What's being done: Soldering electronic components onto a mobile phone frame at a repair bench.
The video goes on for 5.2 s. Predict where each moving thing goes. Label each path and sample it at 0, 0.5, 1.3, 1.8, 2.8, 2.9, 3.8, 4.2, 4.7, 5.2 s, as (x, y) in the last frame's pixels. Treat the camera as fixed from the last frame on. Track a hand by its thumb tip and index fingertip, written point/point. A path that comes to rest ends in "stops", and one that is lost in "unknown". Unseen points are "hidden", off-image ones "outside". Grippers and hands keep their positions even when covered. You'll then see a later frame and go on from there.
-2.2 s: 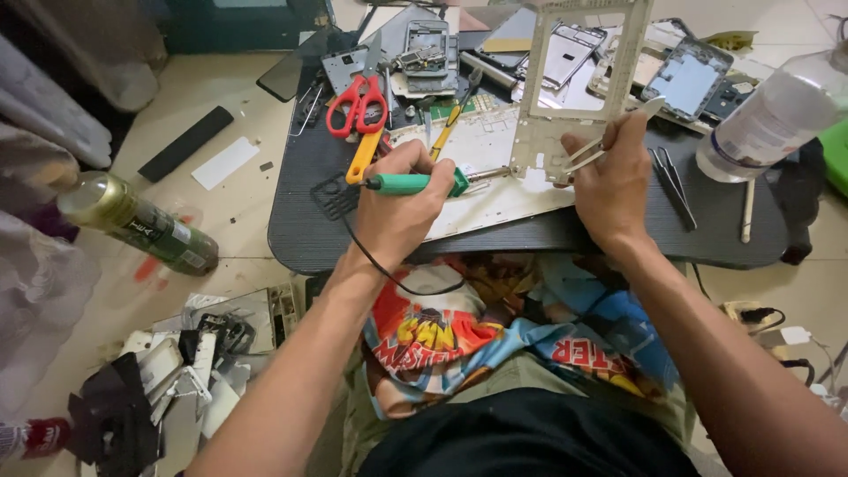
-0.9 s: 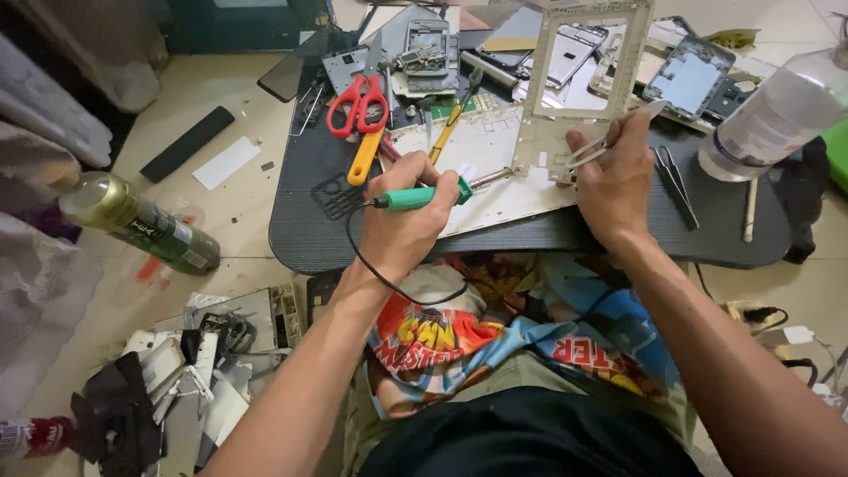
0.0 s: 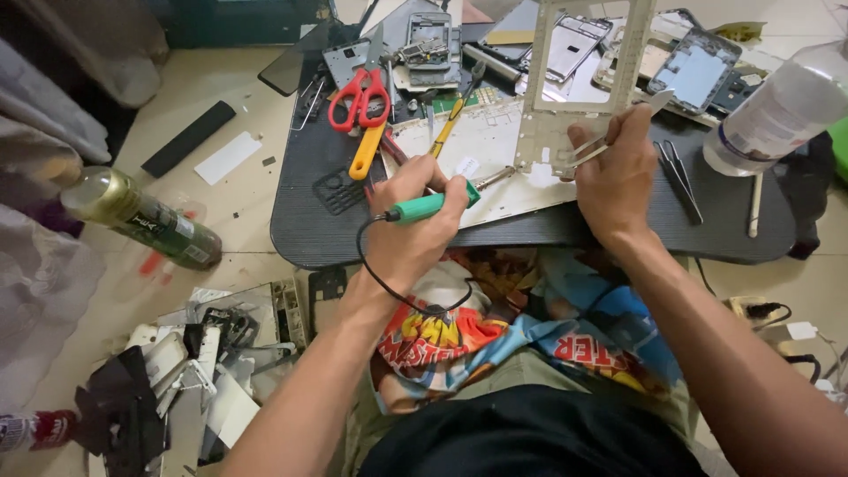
green-handled soldering iron: (460, 195) (466, 212) (472, 217) (482, 217) (479, 212) (480, 211) (538, 230) (469, 211) (581, 221) (466, 183)
white plastic phone frame: (580, 87) (578, 88) (579, 90) (582, 86) (583, 85) (584, 85) (579, 85) (583, 99) stops
silver flat-tipped tweezers: (604, 139) (602, 138) (602, 138) (605, 135) (606, 137) (605, 137) (601, 135) (609, 131) (611, 131) (631, 120)
left hand: (456, 176)/(444, 203) (463, 188)/(451, 218) (475, 197)/(460, 222) (482, 194)/(468, 223) (477, 189)/(465, 218) (477, 186)/(465, 216) (544, 214)/(534, 227) (475, 190)/(464, 212) (585, 199)/(591, 210) (484, 161)/(461, 185)
right hand: (572, 127)/(609, 136) (577, 122)/(609, 129) (577, 120)/(607, 129) (585, 117)/(614, 127) (584, 120)/(608, 128) (583, 121)/(607, 128) (578, 122)/(603, 134) (581, 123)/(604, 125) (577, 123)/(607, 127) (604, 107)/(628, 116)

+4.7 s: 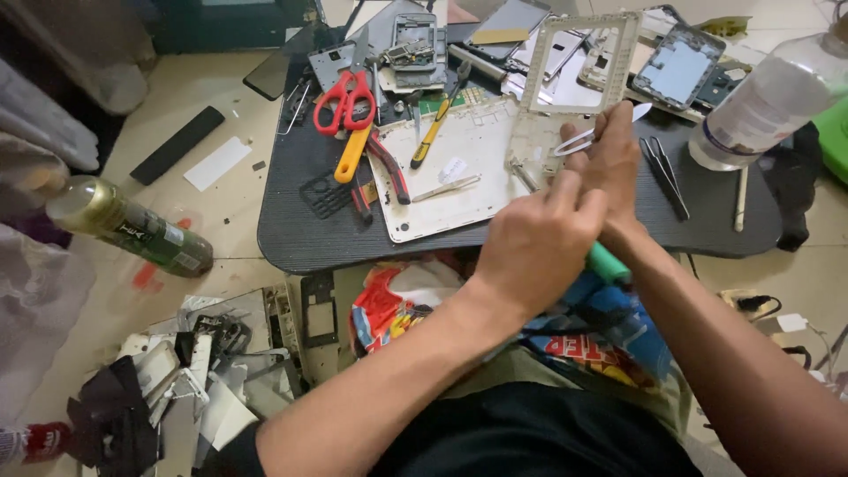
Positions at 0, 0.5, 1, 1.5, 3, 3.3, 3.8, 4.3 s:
green-handled soldering iron: (567, 221) (453, 186) (449, 201) (442, 191) (437, 189) (432, 186) stops
white plastic phone frame: (570, 102) (567, 107) (554, 128) (557, 123) stops
silver flat-tipped tweezers: (596, 133) (614, 121) (604, 126) (567, 133) (551, 138) (558, 133) (554, 141) (556, 140)
left hand: (571, 199)/(576, 210) (470, 163)/(448, 187) (453, 184)/(439, 205) (445, 175)/(433, 196) (439, 168)/(434, 188) (437, 160)/(428, 182) (429, 157)/(424, 181) (429, 158)/(425, 180)
right hand: (563, 125)/(592, 128) (588, 108)/(612, 118) (603, 100)/(565, 120) (535, 120)/(543, 143) (529, 123)/(526, 153) (539, 117)/(534, 151) stops

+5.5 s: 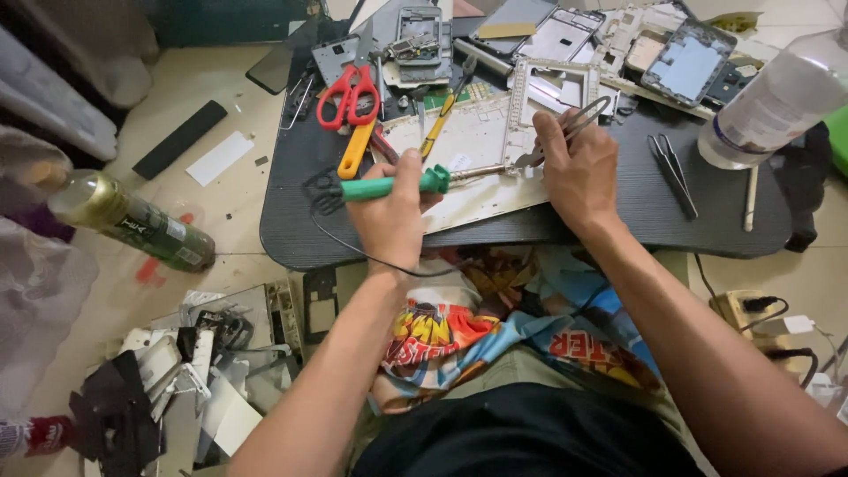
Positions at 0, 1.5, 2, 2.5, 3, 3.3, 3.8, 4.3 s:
right hand: (543, 109)/(541, 146) (531, 120)/(538, 153) stops

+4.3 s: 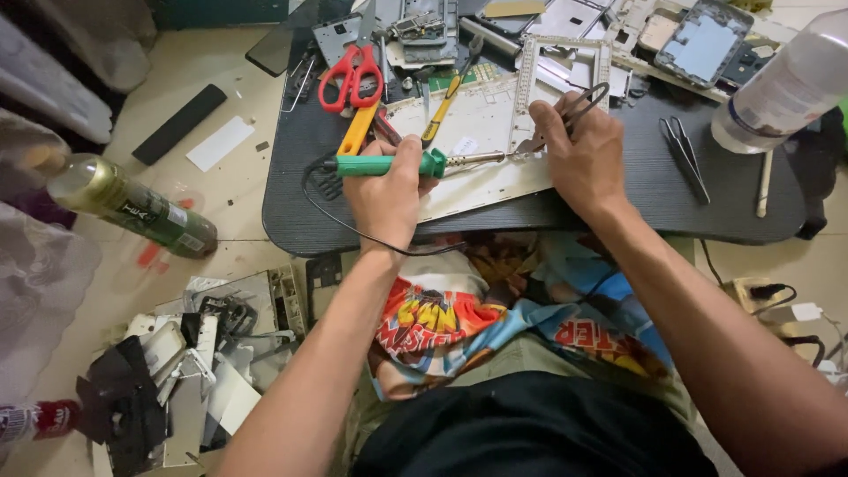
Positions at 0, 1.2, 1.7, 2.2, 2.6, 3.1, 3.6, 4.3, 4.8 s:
green-handled soldering iron: (423, 163) (423, 157) (435, 161) (434, 168) (432, 166) (443, 150) (456, 155) (470, 167) (472, 168)
white plastic phone frame: (562, 98) (573, 103) (573, 103) (577, 96) (586, 92) (611, 58) (610, 70) stops
silver flat-tipped tweezers: (564, 118) (637, 118) (638, 139) (638, 157) (638, 169) hidden hidden hidden hidden
left hand: (415, 140)/(415, 162) (413, 129)/(414, 158) (430, 137)/(425, 165) (433, 131)/(425, 165) (423, 138)/(421, 167) (434, 136)/(434, 146) (464, 138)/(456, 144) (479, 147)/(474, 157) (480, 147)/(476, 161)
right hand: (536, 99)/(543, 133) (635, 83)/(627, 108) (637, 108)/(671, 88) (556, 123)/(611, 104) (582, 128)/(643, 98) (619, 86)/(623, 67) (598, 101)/(630, 65) (597, 103)/(614, 79) (597, 102)/(616, 72)

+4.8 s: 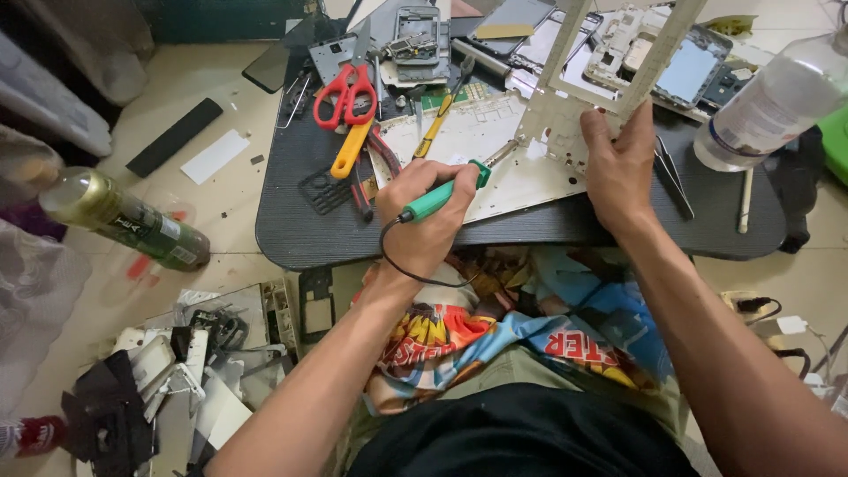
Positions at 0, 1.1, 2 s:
right hand: (587, 116)/(605, 88) (589, 116)/(621, 77) (596, 113)/(615, 102)

